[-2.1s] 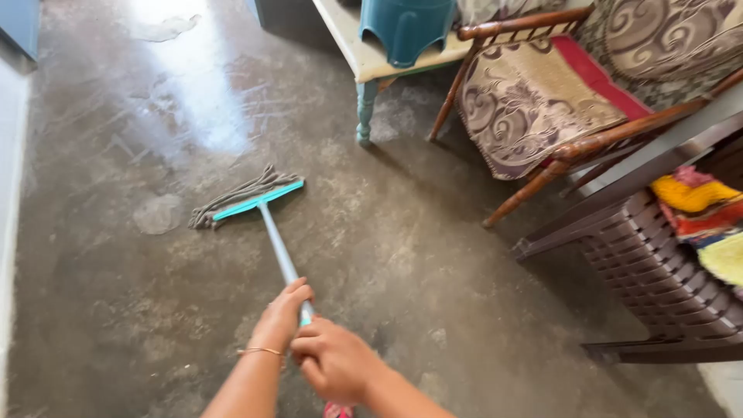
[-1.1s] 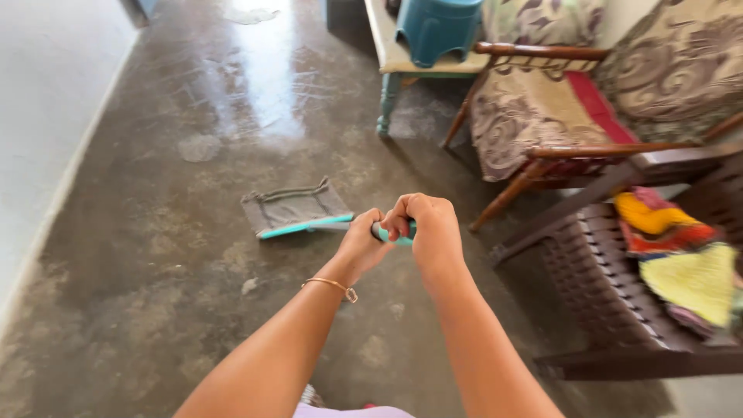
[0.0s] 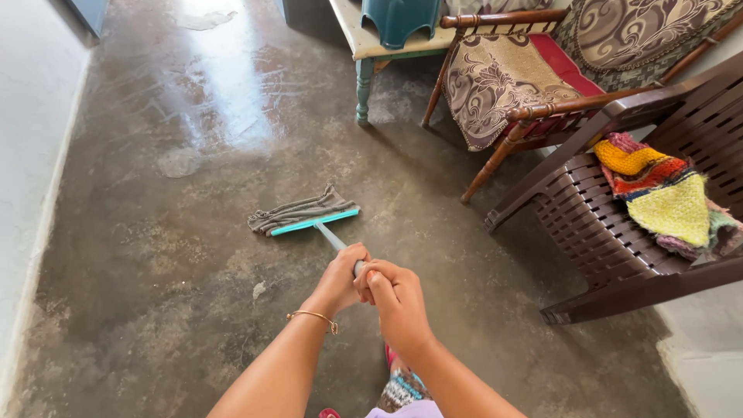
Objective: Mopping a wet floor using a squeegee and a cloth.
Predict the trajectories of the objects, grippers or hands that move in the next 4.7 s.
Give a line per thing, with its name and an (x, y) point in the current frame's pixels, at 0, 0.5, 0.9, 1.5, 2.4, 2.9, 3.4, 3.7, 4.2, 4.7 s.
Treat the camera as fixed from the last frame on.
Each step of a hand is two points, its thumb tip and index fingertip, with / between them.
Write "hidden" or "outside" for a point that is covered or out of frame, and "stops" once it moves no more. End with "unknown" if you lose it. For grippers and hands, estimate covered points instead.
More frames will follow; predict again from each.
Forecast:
teal squeegee mop with grey cloth: (317, 222) (326, 148) (319, 93) (336, 116) (382, 192) (356, 117) (359, 85) (353, 104) (373, 149) (421, 197)
left hand: (372, 278)/(364, 270) (375, 194)/(371, 188) (345, 171)/(348, 168) (362, 176)/(351, 163) (378, 235)/(364, 225) (368, 150)/(351, 144) (348, 180)/(328, 173) (352, 207)/(326, 202) (350, 230)/(324, 219) (416, 240)/(396, 229)
right hand: (374, 278)/(367, 297) (390, 160)/(381, 175) (356, 167)/(362, 159) (424, 141)/(418, 146) (531, 203)/(515, 204) (466, 137)/(455, 138) (437, 119)/(434, 126) (429, 145)/(427, 149) (483, 178)/(488, 189) (582, 217)/(571, 209)

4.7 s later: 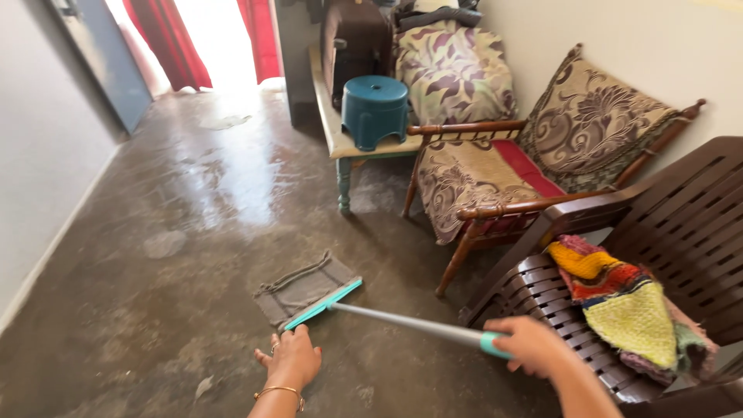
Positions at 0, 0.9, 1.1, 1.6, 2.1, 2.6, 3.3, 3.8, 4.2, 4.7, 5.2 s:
teal squeegee mop with grey cloth: (329, 303) (334, 207) (316, 203) (320, 228) (358, 332) (377, 363) (366, 239) (369, 204) (376, 266) (462, 366) (476, 415)
left hand: (318, 351)/(304, 335) (325, 292)/(308, 284) (301, 315)/(282, 307) (311, 325)/(295, 314) (328, 411)/(308, 389) (373, 410)/(356, 387) (353, 320)/(335, 304) (352, 310)/(334, 300) (356, 383)/(337, 364) outside outside
right hand: (494, 342)/(490, 328) (397, 220)/(399, 223) (390, 222)/(388, 225) (433, 253)/(433, 245) (568, 386)/(565, 380) outside (463, 306)/(462, 293) (432, 277)/(432, 284) (472, 326)/(478, 337) outside outside

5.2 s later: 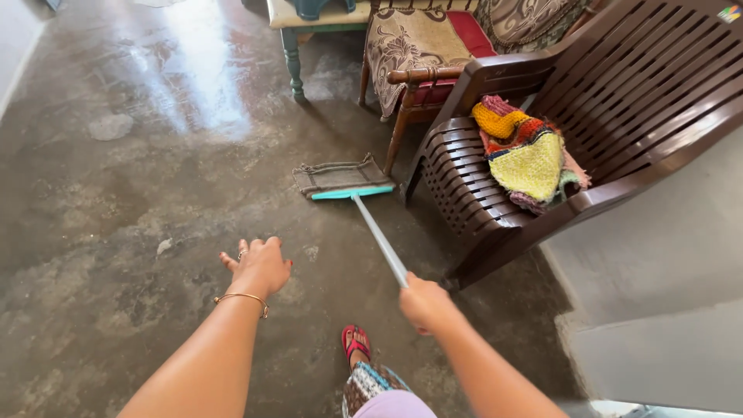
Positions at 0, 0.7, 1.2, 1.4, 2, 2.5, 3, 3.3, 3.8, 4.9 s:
teal squeegee mop with grey cloth: (354, 194) (333, 119) (314, 136) (283, 168) (238, 202) (281, 103) (255, 126) (186, 170) (123, 231) (245, 100)
left hand: (288, 260)/(277, 242) (239, 159)/(229, 153) (234, 140)/(260, 150) (200, 167)/(210, 186) (168, 244)/(180, 256) (247, 176)/(249, 165) (208, 178)/(213, 178) (132, 202)/(152, 213) (97, 237)/(82, 260) (165, 187)/(165, 194)
right hand: (407, 289)/(405, 279) (220, 157)/(264, 167) (234, 148)/(234, 157) (201, 174)/(197, 184) (188, 241)/(181, 252) (265, 174)/(264, 180) (226, 174)/(228, 181) (138, 209)/(132, 217) (86, 249)/(75, 258) (242, 161)/(243, 162)

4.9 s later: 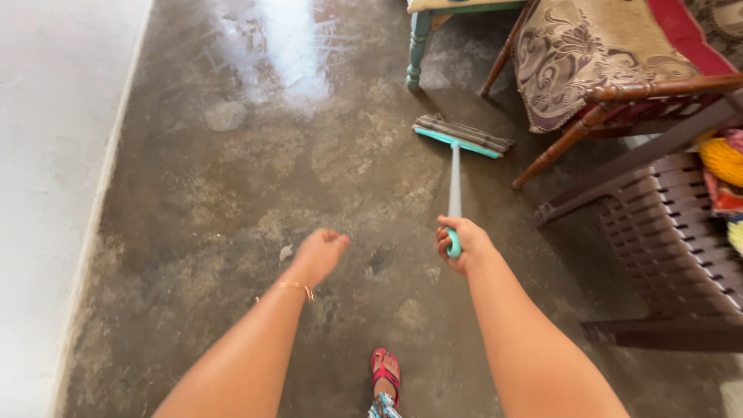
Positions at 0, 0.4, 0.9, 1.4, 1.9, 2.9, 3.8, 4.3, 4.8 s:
teal squeegee mop with grey cloth: (455, 143) (420, 215) (344, 351) (367, 241) (389, 136) (367, 300) (348, 166) (353, 162) (405, 256)
left hand: (349, 241)/(341, 242) (306, 283)/(292, 272) (328, 361)/(316, 340) (289, 337)/(275, 318) (308, 282)/(288, 271) (349, 361)/(335, 341) (312, 260)/(294, 250) (303, 314)/(282, 305) (376, 364)/(351, 352)
right hand: (441, 219)/(443, 221) (437, 317)/(438, 323) outside (415, 394)/(416, 382) (433, 240)/(436, 241) outside/(518, 375) (473, 235)/(452, 214) (466, 260)/(451, 238) (597, 342)/(554, 304)

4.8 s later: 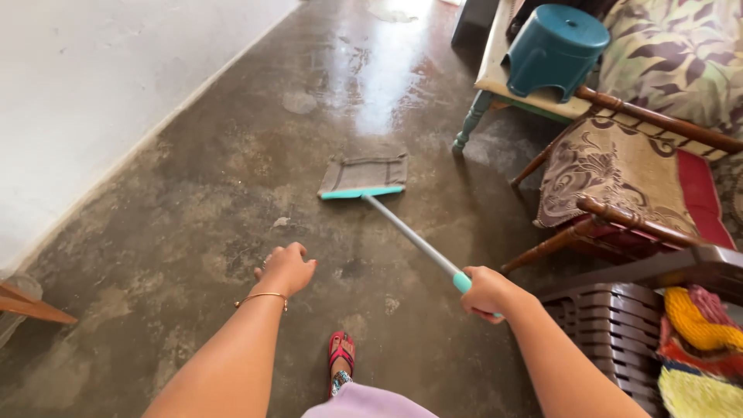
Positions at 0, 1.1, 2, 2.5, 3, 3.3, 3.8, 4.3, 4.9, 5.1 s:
teal squeegee mop with grey cloth: (366, 194) (356, 126) (341, 152) (330, 123) (309, 60) (296, 43) (311, 73) (299, 115) (243, 58) (226, 42)
left hand: (312, 264)/(300, 254) (324, 197)/(308, 188) (317, 188)/(300, 185) (306, 172)/(289, 168) (291, 130)/(274, 129) (290, 131)/(273, 129) (267, 143)/(253, 144) (276, 158)/(260, 156) (234, 131)/(221, 135) (226, 118)/(210, 122)
right hand: (471, 309)/(457, 281) (448, 194)/(440, 191) (500, 223)/(477, 202) (485, 157)/(461, 144) (407, 83)/(399, 84) (376, 87)/(373, 87) (397, 104)/(390, 102) (423, 106)/(401, 107) (338, 70)/(330, 74) (300, 59)/(300, 62)

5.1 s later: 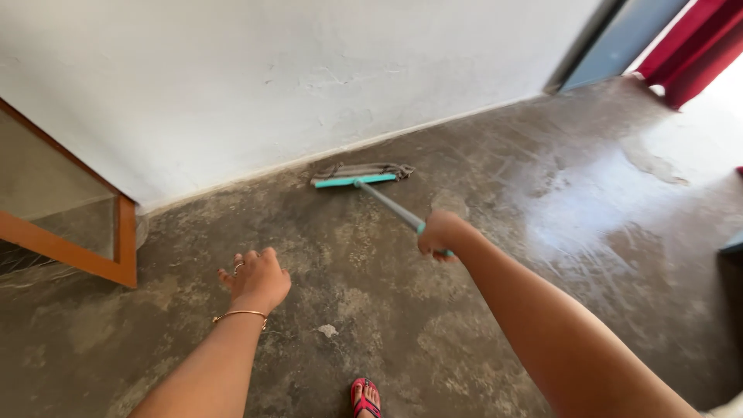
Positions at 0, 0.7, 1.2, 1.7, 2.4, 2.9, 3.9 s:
teal squeegee mop with grey cloth: (358, 181) (344, 143) (331, 211) (289, 291) (306, 168) (319, 145) (213, 341)
left hand: (282, 272)/(270, 261) (265, 258)/(251, 251) (222, 313)/(201, 286) (229, 348)/(215, 315) (233, 270)/(214, 252) (242, 251)/(216, 234) (184, 342)/(173, 315)
right hand: (427, 250)/(429, 246) (399, 235)/(405, 224) (396, 301)/(407, 285) (382, 398)/(394, 372) (363, 204)/(375, 204) (391, 181)/(400, 182) outside/(346, 409)

